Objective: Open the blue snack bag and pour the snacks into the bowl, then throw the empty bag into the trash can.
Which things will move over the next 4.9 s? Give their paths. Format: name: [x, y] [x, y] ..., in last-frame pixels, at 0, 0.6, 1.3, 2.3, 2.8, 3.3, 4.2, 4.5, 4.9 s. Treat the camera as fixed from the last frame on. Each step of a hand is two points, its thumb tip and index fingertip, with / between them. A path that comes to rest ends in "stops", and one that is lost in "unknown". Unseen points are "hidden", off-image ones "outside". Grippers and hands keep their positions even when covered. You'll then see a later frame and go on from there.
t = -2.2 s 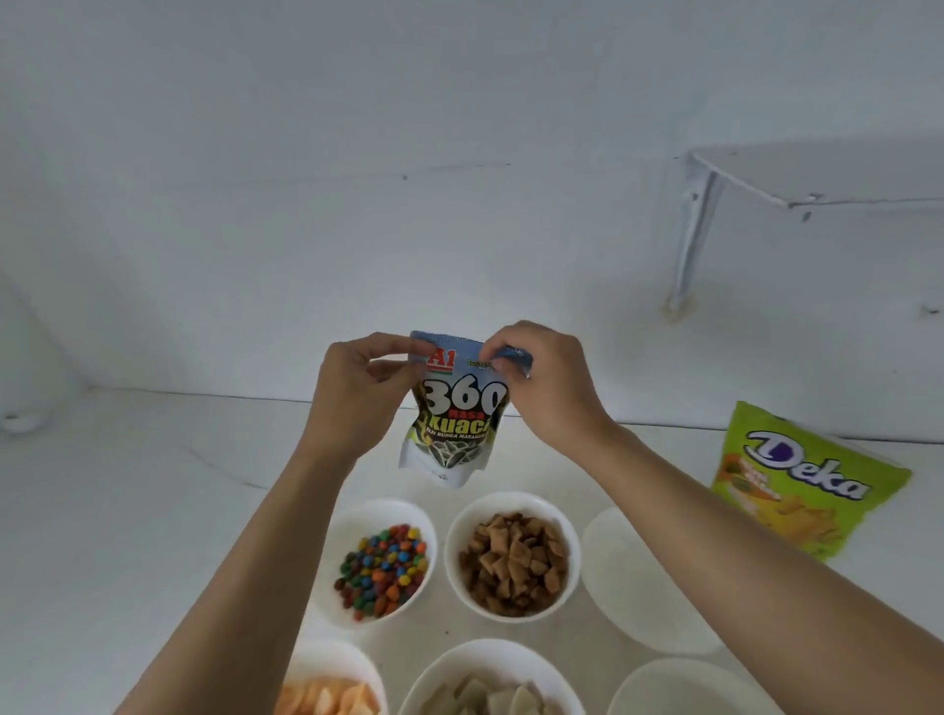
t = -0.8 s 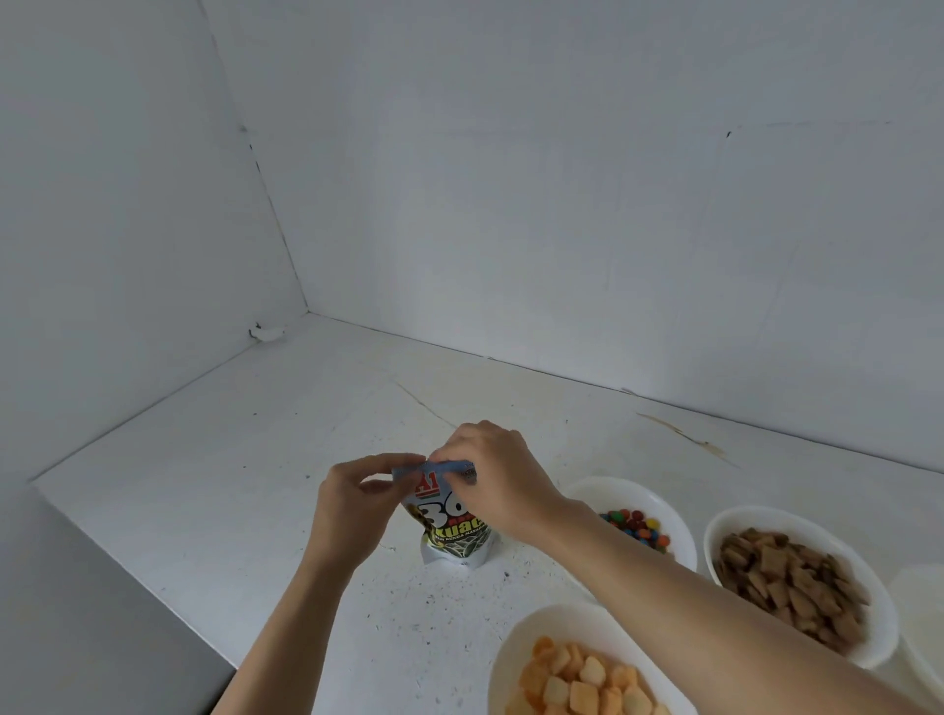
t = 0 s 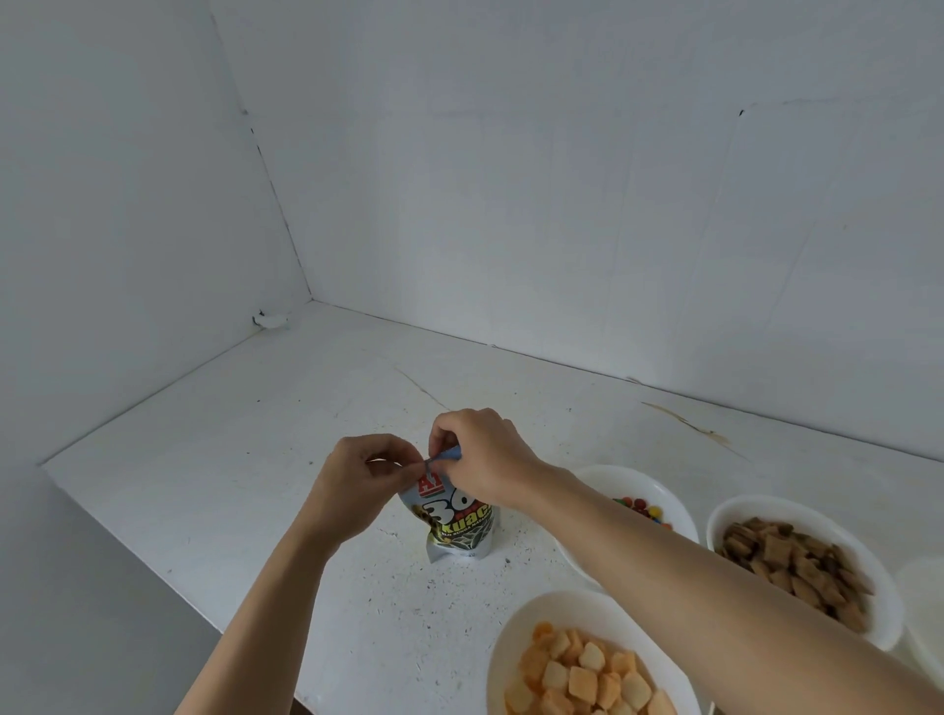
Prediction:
blue 360 Kuaci snack bag: [454, 513] [461, 523] [464, 528] [570, 493] outside outside outside outside outside
left hand: [418, 463]/[421, 468] [417, 482]/[436, 487] [442, 477]/[462, 480] [541, 408]/[566, 410] [840, 564]/[815, 505] outside outside outside outside
right hand: [428, 460]/[430, 458] [433, 471]/[436, 473] [449, 483]/[449, 474] [574, 426]/[581, 429] outside outside outside outside outside

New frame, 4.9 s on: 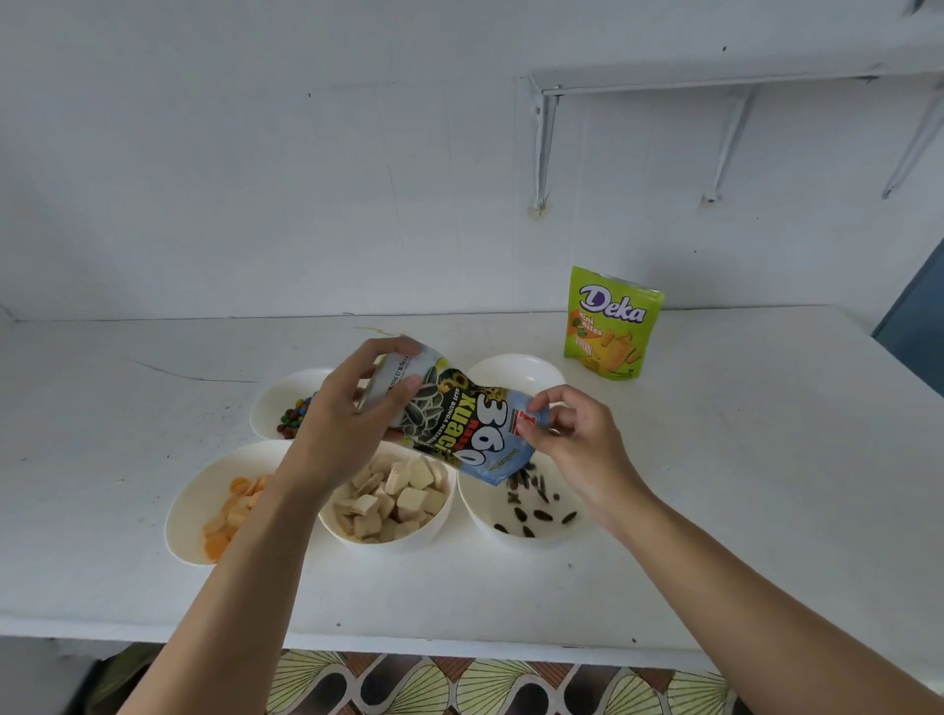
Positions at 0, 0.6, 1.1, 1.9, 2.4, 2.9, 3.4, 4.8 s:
blue 360 Kuaci snack bag: [456, 414] [457, 369] [465, 348] [491, 373] [499, 378] [497, 376] [515, 401] [472, 383]
left hand: [413, 373]/[418, 350] [416, 319]/[410, 299] [427, 284]/[429, 260] [477, 310]/[482, 284] [487, 333]/[499, 295] [482, 331]/[491, 311] [507, 345]/[520, 331] [432, 365]/[430, 361]
right hand: [519, 421]/[529, 415] [521, 390]/[534, 384] [521, 379]/[536, 370] [530, 410]/[543, 406] [540, 416]/[559, 412] [533, 417]/[556, 411] [517, 389]/[510, 382] [501, 434]/[510, 401]

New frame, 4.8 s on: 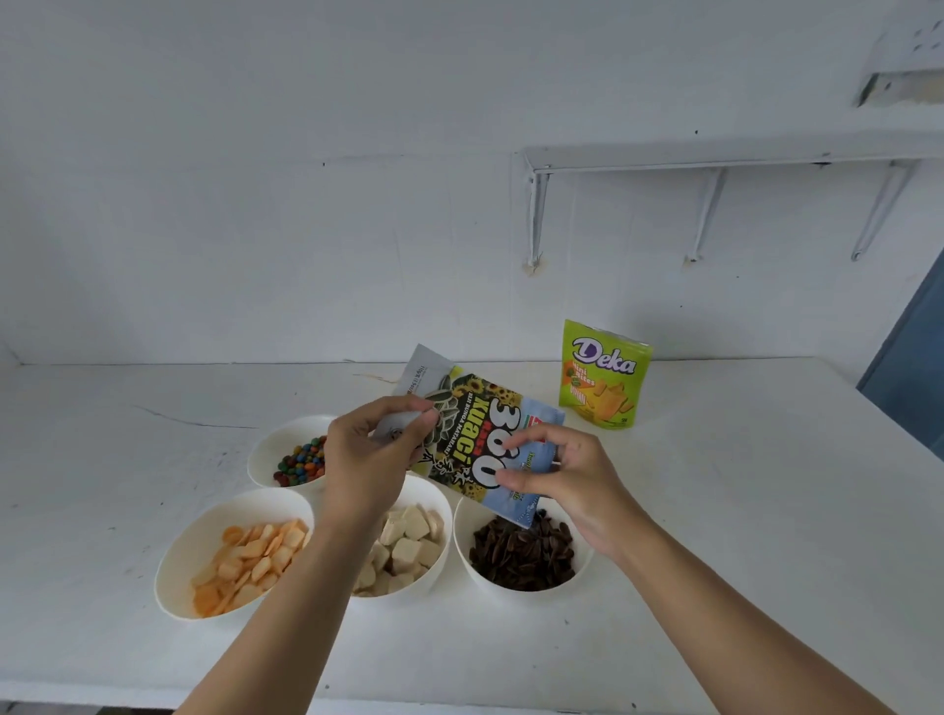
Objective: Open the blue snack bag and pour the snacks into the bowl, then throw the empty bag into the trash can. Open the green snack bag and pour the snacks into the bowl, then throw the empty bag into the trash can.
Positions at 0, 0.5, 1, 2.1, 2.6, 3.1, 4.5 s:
blue 360 Kuaci snack bag: [469, 433] [471, 420] [418, 446] outside outside outside hidden
green Deka snack bag: [602, 374] [602, 374] [602, 374] hidden hidden hidden [602, 355]
left hand: [431, 415]/[428, 412] [440, 437]/[420, 417] [403, 504]/[401, 487] outside outside outside [572, 325]/[574, 329]
right hand: [496, 484]/[505, 452] [519, 449]/[528, 419] [450, 419]/[464, 396] outside outside outside [624, 346]/[624, 340]

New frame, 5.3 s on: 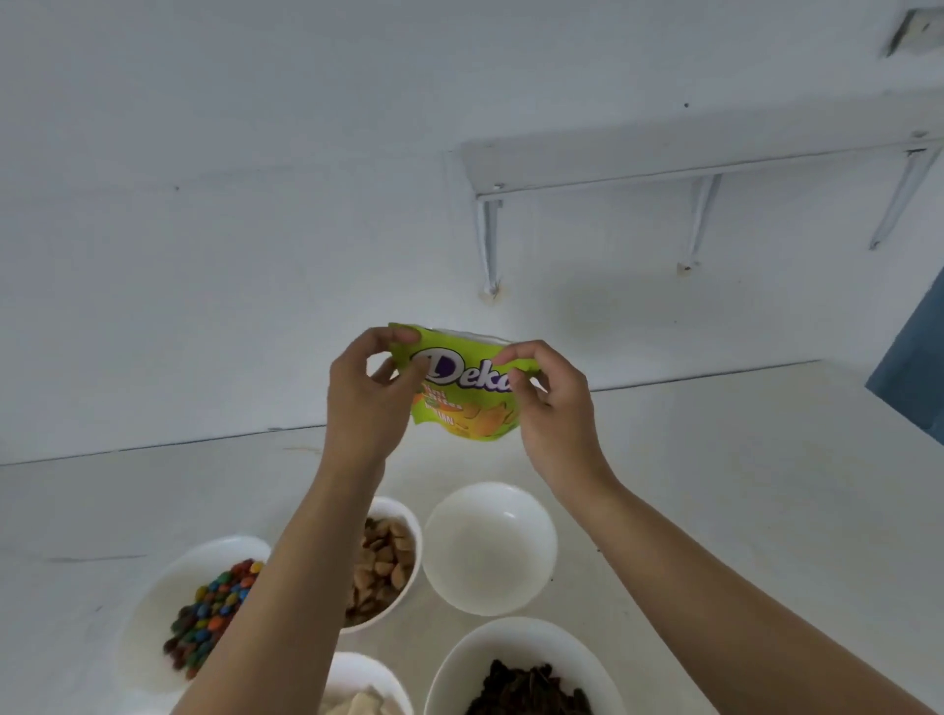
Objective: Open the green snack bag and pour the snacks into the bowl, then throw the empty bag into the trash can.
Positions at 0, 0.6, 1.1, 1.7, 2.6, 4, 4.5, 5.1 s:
green Deka snack bag: [465, 385] outside outside outside outside outside outside outside
left hand: [423, 362]/[418, 346] outside outside outside outside outside outside outside
right hand: [518, 378]/[497, 371] [65, 474]/outside outside outside outside outside outside outside

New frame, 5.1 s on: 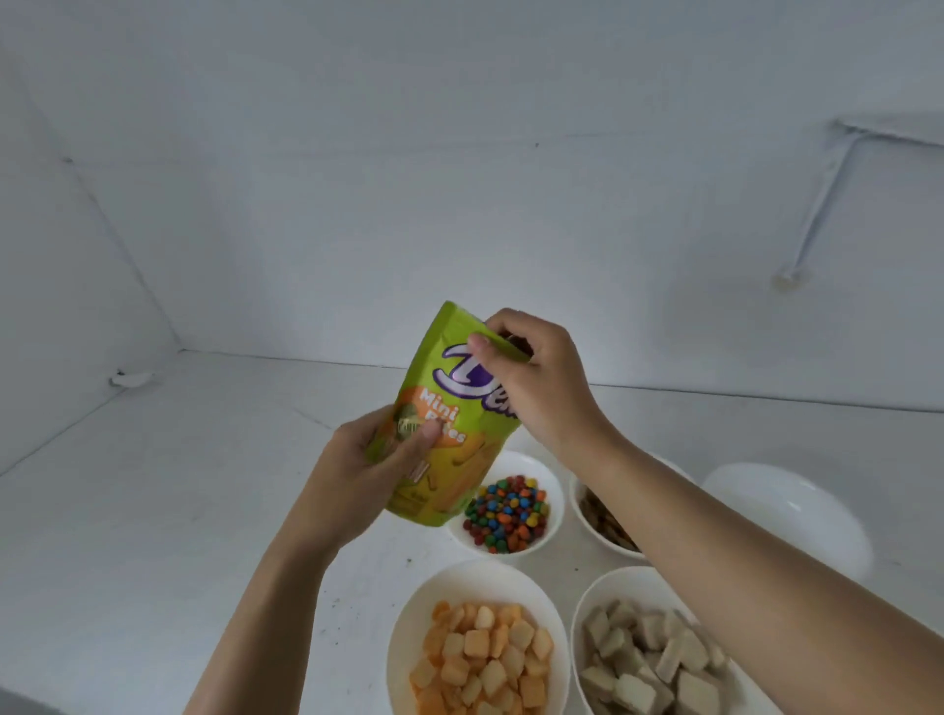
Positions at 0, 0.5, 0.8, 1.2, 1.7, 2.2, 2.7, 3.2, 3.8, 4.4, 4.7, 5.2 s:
green Deka snack bag: [450, 417] [646, 389] [714, 403] [736, 433] [736, 447] [778, 351] [802, 427] [834, 417] [843, 397] [846, 408] [842, 408] [821, 427]
left hand: [436, 422]/[444, 424] [603, 417]/[561, 346] [671, 413]/[656, 375] [683, 422]/[684, 381] [687, 420]/[710, 381] [744, 312]/[766, 274] [811, 392]/[843, 355] [832, 366]/[862, 338] [795, 390]/[806, 379] [814, 407]/[820, 373] [796, 430]/[801, 401] [799, 437]/[789, 393]
right hand: [472, 337]/[481, 358] [719, 334]/[717, 357] [788, 357]/[809, 332] [801, 412]/[804, 397] [794, 451]/[799, 436] [836, 375]/[845, 359] [823, 457]/[828, 445] [841, 432]/[860, 421] [862, 407]/[879, 397] [847, 417]/[886, 418] [850, 413]/[880, 409] [845, 490]/[863, 455]

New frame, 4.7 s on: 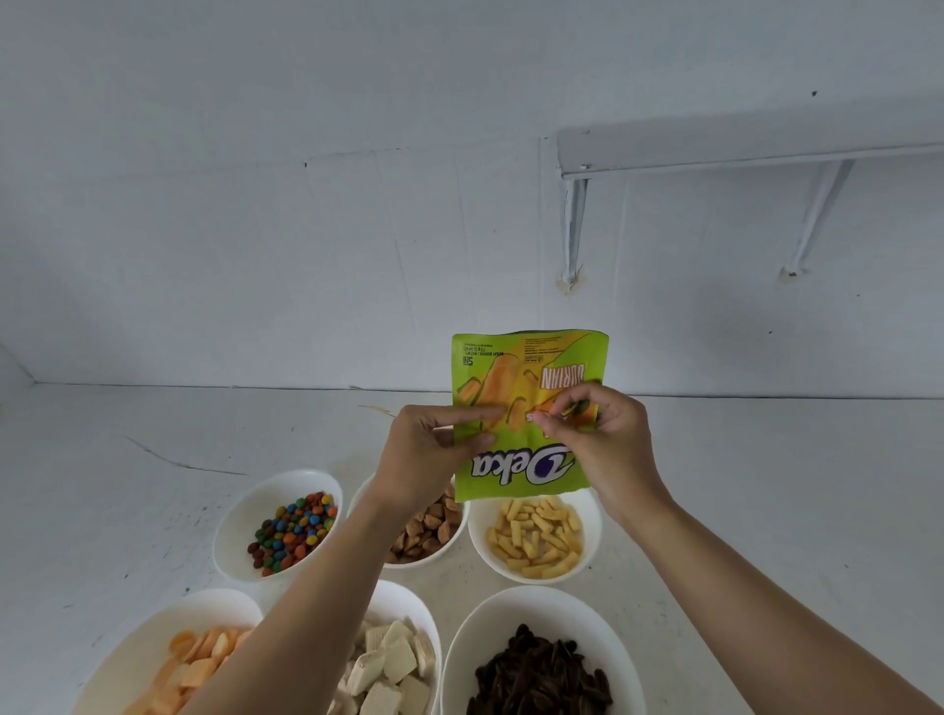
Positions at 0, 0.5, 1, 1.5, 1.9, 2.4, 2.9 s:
green Deka snack bag: [525, 414] [507, 433] [471, 434] [361, 421] [42, 580] outside outside
left hand: [488, 438]/[496, 409] [483, 445]/[480, 403] [429, 438]/[430, 403] [323, 466]/[308, 435] [23, 709]/outside outside outside
right hand: [531, 418]/[551, 414] [531, 492]/[539, 458] [526, 469]/[542, 455] [412, 491]/[433, 443] [177, 519]/[209, 494] outside outside

